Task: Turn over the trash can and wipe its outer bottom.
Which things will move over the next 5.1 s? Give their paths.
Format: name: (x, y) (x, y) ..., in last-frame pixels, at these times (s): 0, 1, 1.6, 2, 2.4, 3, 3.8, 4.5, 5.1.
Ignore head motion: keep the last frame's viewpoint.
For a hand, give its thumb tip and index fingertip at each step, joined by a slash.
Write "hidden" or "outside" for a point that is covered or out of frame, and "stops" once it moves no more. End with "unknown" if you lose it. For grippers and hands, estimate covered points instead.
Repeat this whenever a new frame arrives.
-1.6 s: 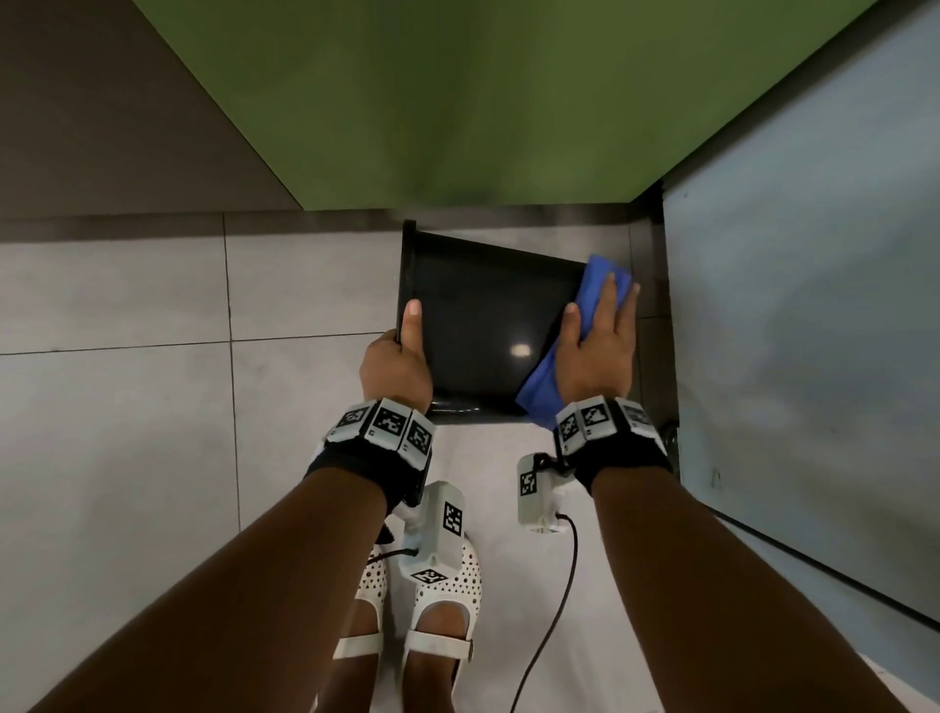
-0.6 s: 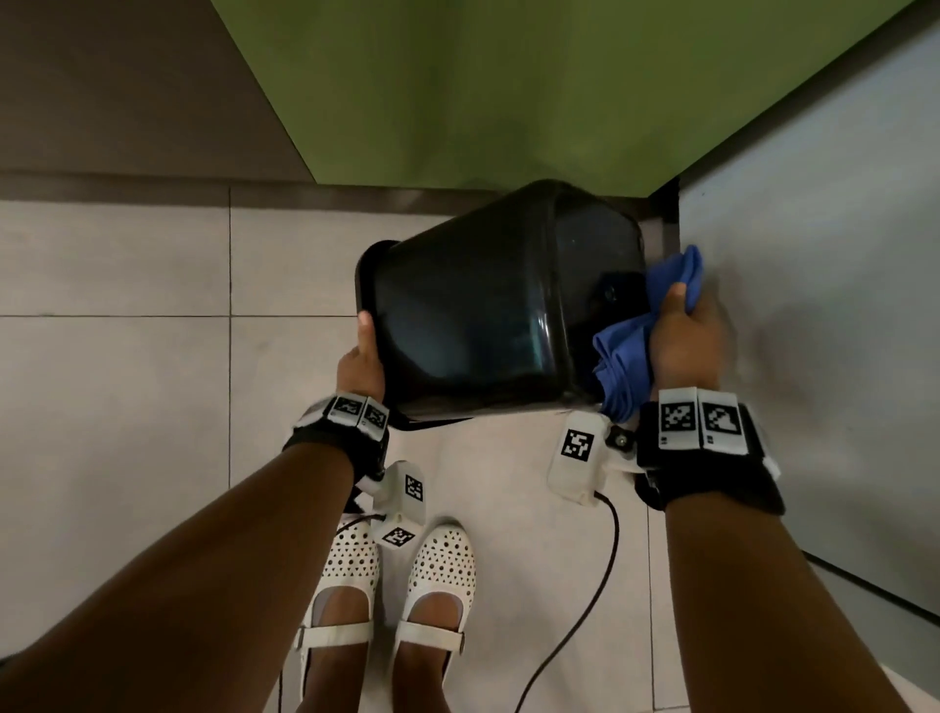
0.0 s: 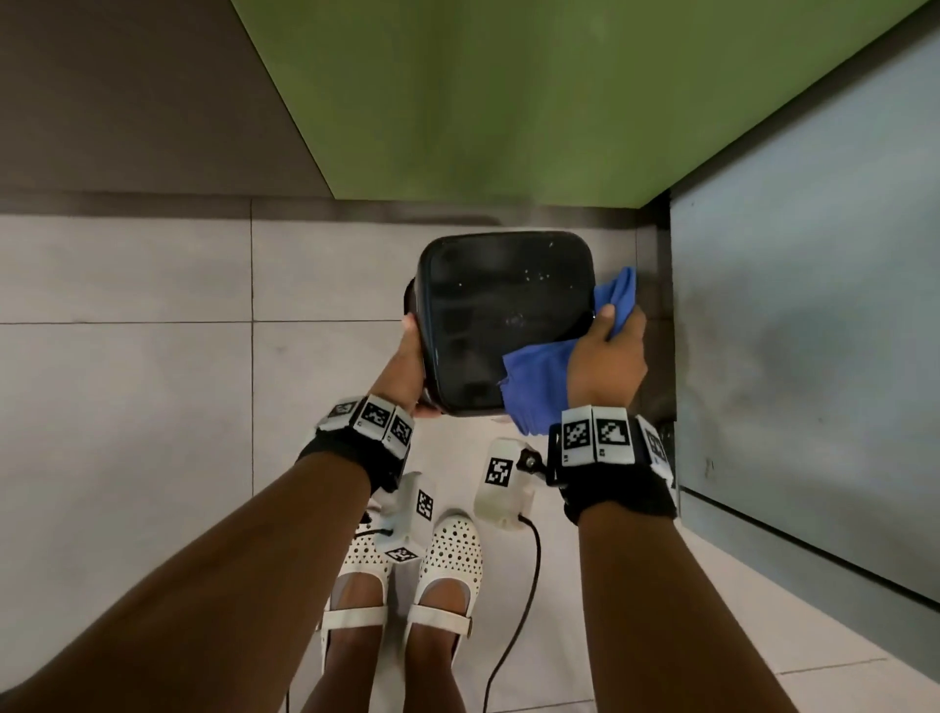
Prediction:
black plastic trash can: (502, 320) (506, 323) (507, 324) (504, 325) (503, 340) (504, 337) stops
blue cleaning cloth: (558, 365) (464, 280) (511, 279) (555, 292) (500, 280) (550, 321) (524, 296) (508, 278) (495, 271)
left hand: (413, 313)/(454, 337) (422, 274)/(420, 233) (431, 279)/(424, 236) (429, 283)/(416, 242) (457, 268)/(440, 258) (451, 258)/(442, 234) (444, 257)/(440, 244) (417, 285)/(408, 273) (439, 255)/(449, 245)
right hand: (613, 303)/(624, 297) (433, 265)/(424, 208) (487, 243)/(497, 197) (562, 240)/(596, 207) (486, 231)/(482, 190) (563, 273)/(588, 258) (510, 260)/(535, 230) (498, 322)/(517, 279) (491, 270)/(515, 250)

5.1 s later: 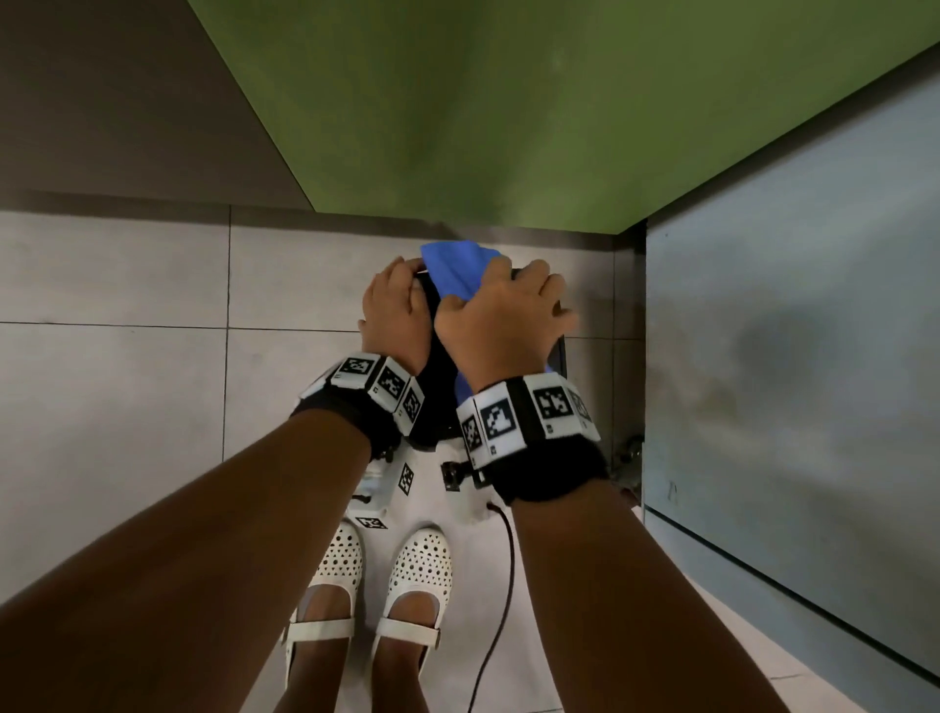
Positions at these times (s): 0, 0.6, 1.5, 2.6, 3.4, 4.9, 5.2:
black plastic trash can: (473, 357) (471, 361) (484, 358) (505, 353) (503, 359) (501, 339) (488, 336)
blue cleaning cloth: (470, 298) (505, 240) (515, 338) (487, 292) (488, 264) (546, 293) (541, 285)
left hand: (416, 279)/(428, 266) (410, 282)/(417, 267) (440, 256)/(443, 252) (435, 293)/(442, 279) (429, 306)/(432, 295) (418, 286)/(411, 259) (410, 276)/(369, 237)
right hand: (466, 299)/(491, 278) (548, 195)/(541, 148) (444, 322)/(500, 275) (463, 267)/(469, 243) (477, 245)/(496, 226) (546, 275)/(579, 260) (541, 264)/(569, 242)

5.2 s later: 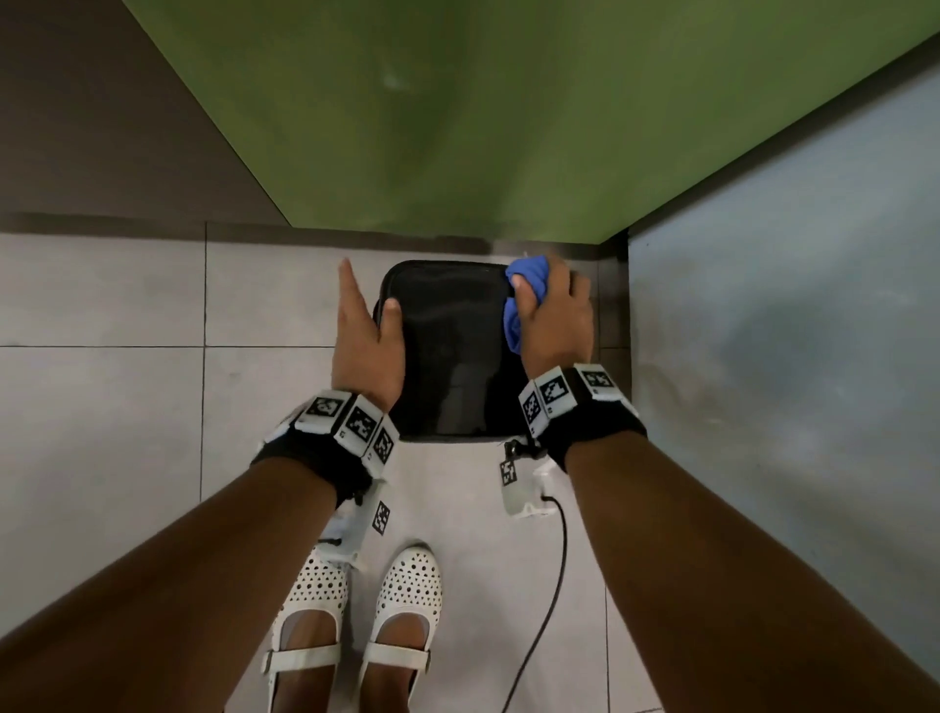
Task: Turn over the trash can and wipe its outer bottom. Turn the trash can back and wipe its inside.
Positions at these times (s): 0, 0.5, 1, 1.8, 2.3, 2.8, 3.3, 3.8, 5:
black plastic trash can: (470, 351) (441, 361) (472, 369) (477, 356) (484, 352) (486, 352) (491, 348) (493, 346) (467, 393)
blue cleaning cloth: (523, 298) (451, 277) (490, 295) (526, 324) (536, 306) (540, 351) (575, 309) (575, 398) (572, 485)
left hand: (388, 293)/(345, 254) (421, 258)/(418, 249) (435, 295)/(427, 285) (413, 289)/(406, 284) (416, 296)/(410, 276) (416, 296)/(409, 275) (416, 293)/(409, 272) (419, 294)/(408, 271) (407, 485)/(393, 381)
right hand: (522, 277)/(550, 254) (439, 264)/(452, 217) (478, 283)/(500, 247) (501, 329)/(547, 282) (499, 303)/(538, 256) (524, 355)/(562, 312) (592, 279)/(574, 277) (570, 341)/(560, 365) (550, 483)/(535, 443)

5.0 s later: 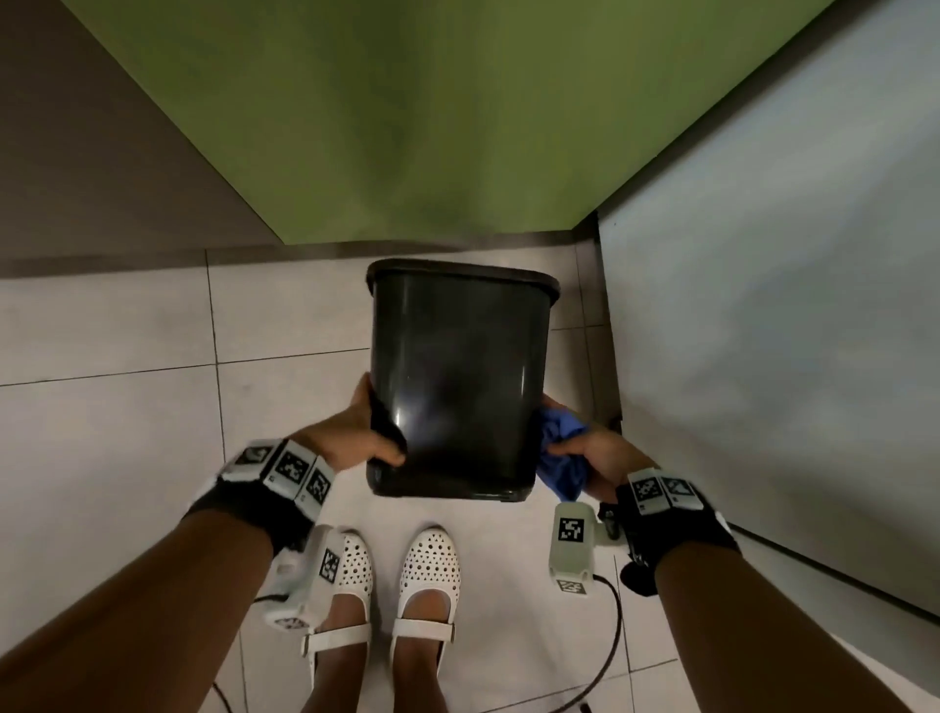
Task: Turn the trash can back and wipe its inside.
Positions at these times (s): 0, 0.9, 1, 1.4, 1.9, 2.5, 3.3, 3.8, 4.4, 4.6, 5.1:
black plastic trash can: (458, 378) (478, 332) (482, 336) (482, 372) (483, 376) (481, 370) (487, 370) (485, 365) (460, 358) (466, 356) (474, 374)
blue cleaning cloth: (562, 451) (537, 449) (538, 458) (596, 438) (410, 456) (411, 474) (439, 473) (499, 466) (398, 450) (437, 480) (406, 492)
right hand: (542, 452)/(527, 418) (530, 437)/(535, 419) (539, 438)/(545, 418) (590, 435)/(586, 386) (414, 497)/(413, 413) (406, 498)/(414, 438) (456, 503)/(448, 469) (512, 494)/(504, 446) (404, 479)/(414, 429) (451, 490)/(442, 436) (413, 512)/(413, 480)

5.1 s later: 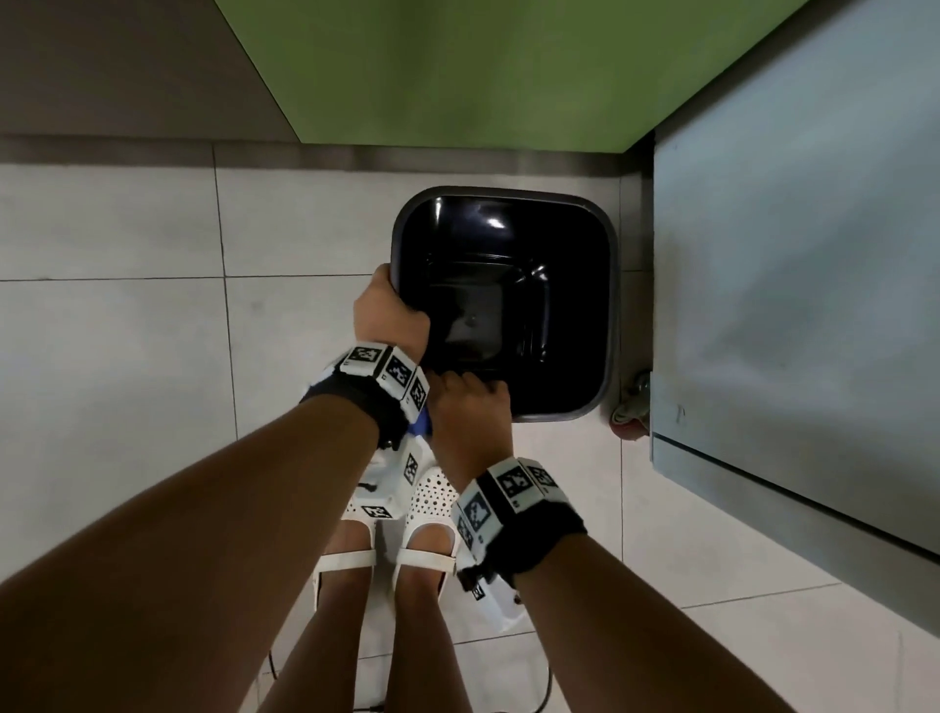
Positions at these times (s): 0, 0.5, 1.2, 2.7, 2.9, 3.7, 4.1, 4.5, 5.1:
black plastic trash can: (504, 301) (509, 297) (507, 277) (508, 281) (491, 268) (484, 268) (479, 266) (474, 244) (477, 246)
blue cleaning cloth: (421, 422) (488, 412) (472, 399) (539, 387) (451, 386) (455, 407) (433, 388) (454, 368) (473, 385)
left hand: (405, 299)/(404, 284) (417, 286)/(415, 254) (419, 255)/(384, 199) (403, 238)/(396, 210) (403, 260)/(361, 210) (375, 257)/(363, 223) (386, 273)/(377, 254) (363, 290)/(354, 271) (355, 263)/(364, 243)
right hand: (426, 443)/(429, 410) (495, 433)/(496, 408) (490, 426)/(491, 404) (554, 399)/(547, 374) (462, 423)/(461, 388) (470, 418)/(466, 397) (444, 401)/(440, 372) (465, 390)/(466, 365) (483, 372)/(473, 349)

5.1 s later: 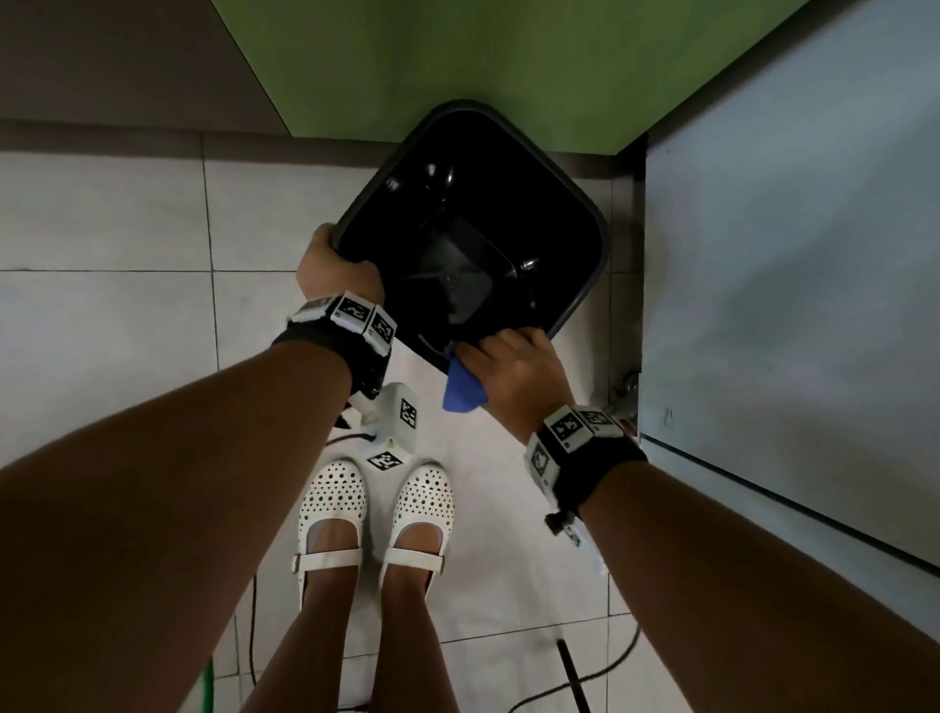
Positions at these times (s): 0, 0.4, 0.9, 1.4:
black plastic trash can: (468, 245) (461, 255) (469, 279) (471, 281)
blue cleaning cloth: (463, 385) (406, 393) (501, 390) (502, 375)
left hand: (345, 260)/(355, 240) (375, 277)/(348, 244) (374, 268)/(366, 228) (360, 296)/(322, 260)
right hand: (473, 372)/(463, 348) (406, 408)/(407, 377) (522, 401)/(504, 360) (526, 381)/(496, 336)

